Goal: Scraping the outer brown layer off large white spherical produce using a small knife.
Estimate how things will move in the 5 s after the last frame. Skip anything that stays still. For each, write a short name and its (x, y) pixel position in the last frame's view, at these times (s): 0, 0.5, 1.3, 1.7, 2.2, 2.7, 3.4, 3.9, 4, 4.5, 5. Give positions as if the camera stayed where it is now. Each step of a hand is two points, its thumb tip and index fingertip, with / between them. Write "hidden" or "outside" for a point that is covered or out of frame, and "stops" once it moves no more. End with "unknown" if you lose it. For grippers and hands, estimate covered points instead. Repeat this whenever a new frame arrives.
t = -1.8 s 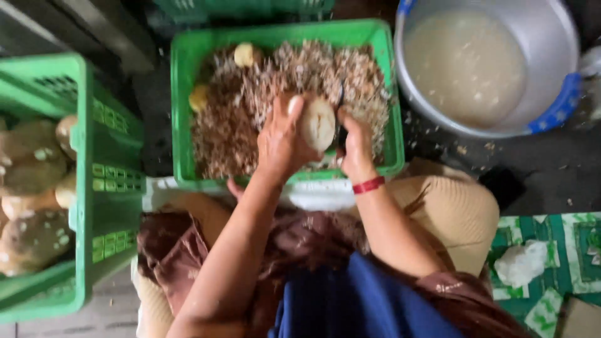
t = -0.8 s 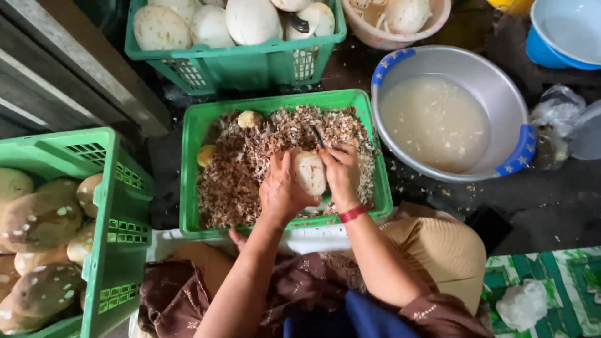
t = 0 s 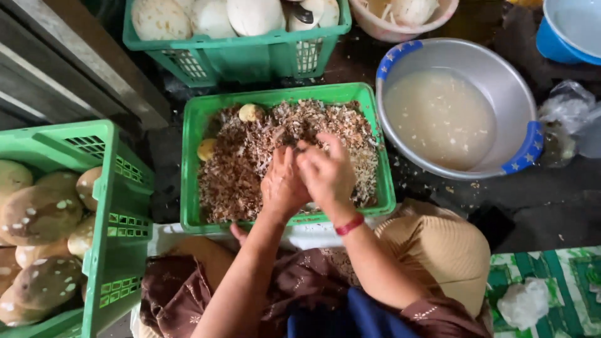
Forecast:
peeled white coconut: (302, 171) (309, 170) (307, 169) (308, 164) (310, 169) (308, 167) (312, 171) (306, 168) (307, 166) (309, 168) (312, 159)
small black-handled knife: (297, 145) (333, 142) (322, 142) (318, 139) (324, 143) (324, 149) (333, 143) (313, 146) (314, 139) (306, 139) (290, 159)
right hand: (304, 155)/(305, 150) (328, 143)/(327, 146) (319, 150)/(313, 146) (315, 154)/(315, 147) (316, 147)/(315, 143) (322, 151)/(322, 161) (323, 150)/(318, 147) (313, 154)/(313, 159) (312, 147)/(315, 149) (307, 147)/(315, 154) (302, 163)/(301, 157)

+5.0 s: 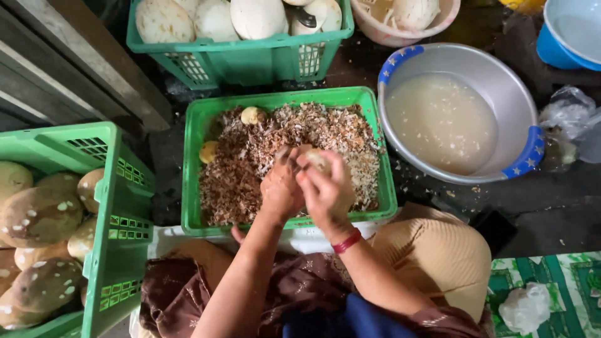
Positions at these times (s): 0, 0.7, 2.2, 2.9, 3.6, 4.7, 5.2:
peeled white coconut: (313, 163) (313, 170) (309, 171) (304, 172) (310, 162) (305, 171) (308, 172)
small black-handled knife: (291, 163) (326, 135) (333, 153) (313, 147) (295, 168) (299, 152) (335, 156)
left hand: (317, 190)/(305, 149) (322, 197)/(310, 148) (305, 197)/(315, 150) (318, 191)/(297, 142) (315, 185)/(303, 145) (316, 197)/(304, 151) (331, 198)/(302, 153)
right hand: (303, 168)/(302, 162) (324, 147)/(324, 153) (333, 159)/(331, 158) (310, 160)/(309, 166) (302, 169)/(301, 163) (308, 156)/(307, 162) (337, 150)/(331, 157)

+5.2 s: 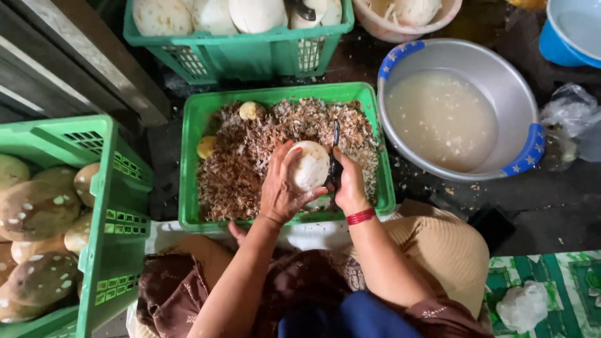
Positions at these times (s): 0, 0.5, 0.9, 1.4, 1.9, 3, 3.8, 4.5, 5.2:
peeled white coconut: (307, 166) (308, 162) (314, 166) (312, 154) (311, 163) (314, 164) (316, 160) (313, 158) (315, 168)
small black-handled knife: (335, 150) (332, 149) (334, 144) (292, 159) (321, 129) (343, 142) (325, 132) (336, 138) (332, 137)
left hand: (330, 193)/(301, 147) (319, 188)/(304, 141) (317, 189)/(314, 143) (310, 173)/(307, 139) (324, 179)/(308, 141) (329, 193)/(309, 137) (326, 195)/(313, 135) (321, 190)/(308, 139) (328, 193)/(310, 140)
right hand: (337, 144)/(330, 151) (327, 154)/(324, 149) (324, 149)/(319, 147) (308, 161)/(308, 162) (323, 143)/(319, 146) (338, 144)/(333, 144) (322, 140)/(325, 136) (336, 145)/(333, 150) (326, 143)/(324, 144)

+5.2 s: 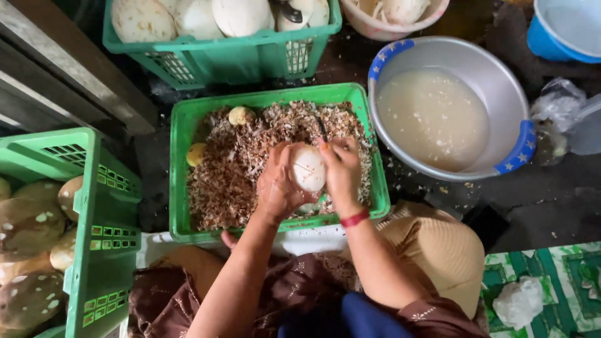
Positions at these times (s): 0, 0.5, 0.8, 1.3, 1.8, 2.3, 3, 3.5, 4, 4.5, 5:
peeled white coconut: (307, 169) (302, 163) (306, 161) (306, 164) (303, 165) (304, 160) (307, 158) (301, 167) (303, 162) (307, 156) (310, 163)
small black-handled knife: (323, 136) (331, 142) (331, 143) (331, 142) (307, 141) (328, 144) (300, 139) (290, 141) (334, 138) (290, 141) (306, 128)
left hand: (322, 193)/(301, 140) (318, 195)/(296, 137) (317, 190)/(301, 135) (313, 197)/(309, 142) (310, 189)/(307, 140) (323, 189)/(293, 128) (302, 167)/(302, 138) (320, 194)/(302, 144) (322, 185)/(292, 136) (316, 184)/(300, 134) (314, 183)/(306, 132)
right hand: (317, 143)/(315, 144) (329, 140)/(325, 142) (329, 140)/(326, 147) (327, 149)/(323, 151) (312, 151)/(313, 150) (329, 142)/(327, 143) (303, 148)/(308, 151) (305, 148)/(306, 149) (334, 137)/(329, 136) (307, 144)/(305, 151) (308, 140)/(312, 138)

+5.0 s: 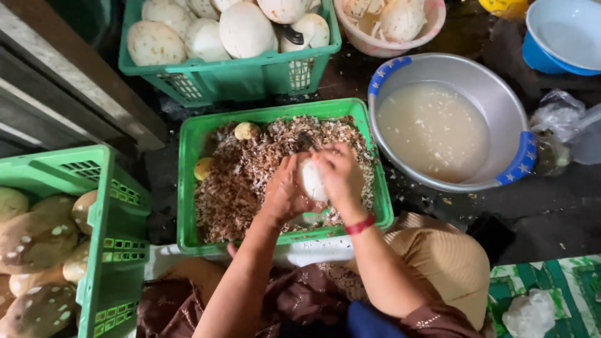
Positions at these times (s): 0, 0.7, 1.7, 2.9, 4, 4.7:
small black-handled knife: (309, 146) (335, 151) (327, 154) (315, 140) (319, 158) (333, 162)
left hand: (317, 198)/(309, 150) (324, 204)/(309, 155) (324, 197)/(302, 140) (322, 194)/(311, 151) (328, 208)/(310, 155) (324, 206)/(299, 156)
right hand: (311, 157)/(315, 155) (333, 156)/(330, 159) (323, 162)/(325, 162) (312, 155)/(316, 158) (320, 169)/(320, 168) (328, 163)/(326, 158)

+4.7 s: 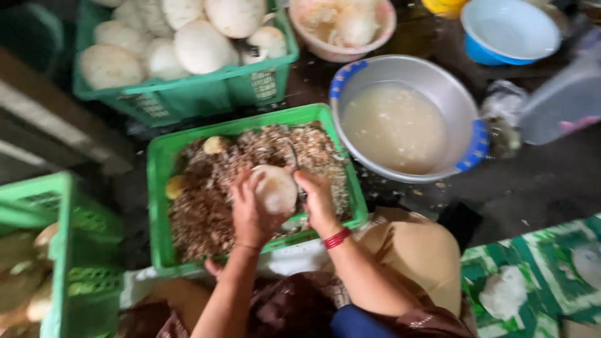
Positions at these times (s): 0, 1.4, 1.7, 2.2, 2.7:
small black-handled knife: (296, 171) (256, 197) (297, 168) (264, 168) (299, 170)
left hand: (293, 215)/(261, 169) (286, 199)/(263, 164) (290, 216)/(272, 170) (290, 213)/(271, 167) (284, 217)/(242, 178)
right hand: (291, 173)/(288, 168) (268, 191)/(270, 199) (295, 170)/(291, 171) (273, 174)/(272, 179) (296, 169)/(292, 168)

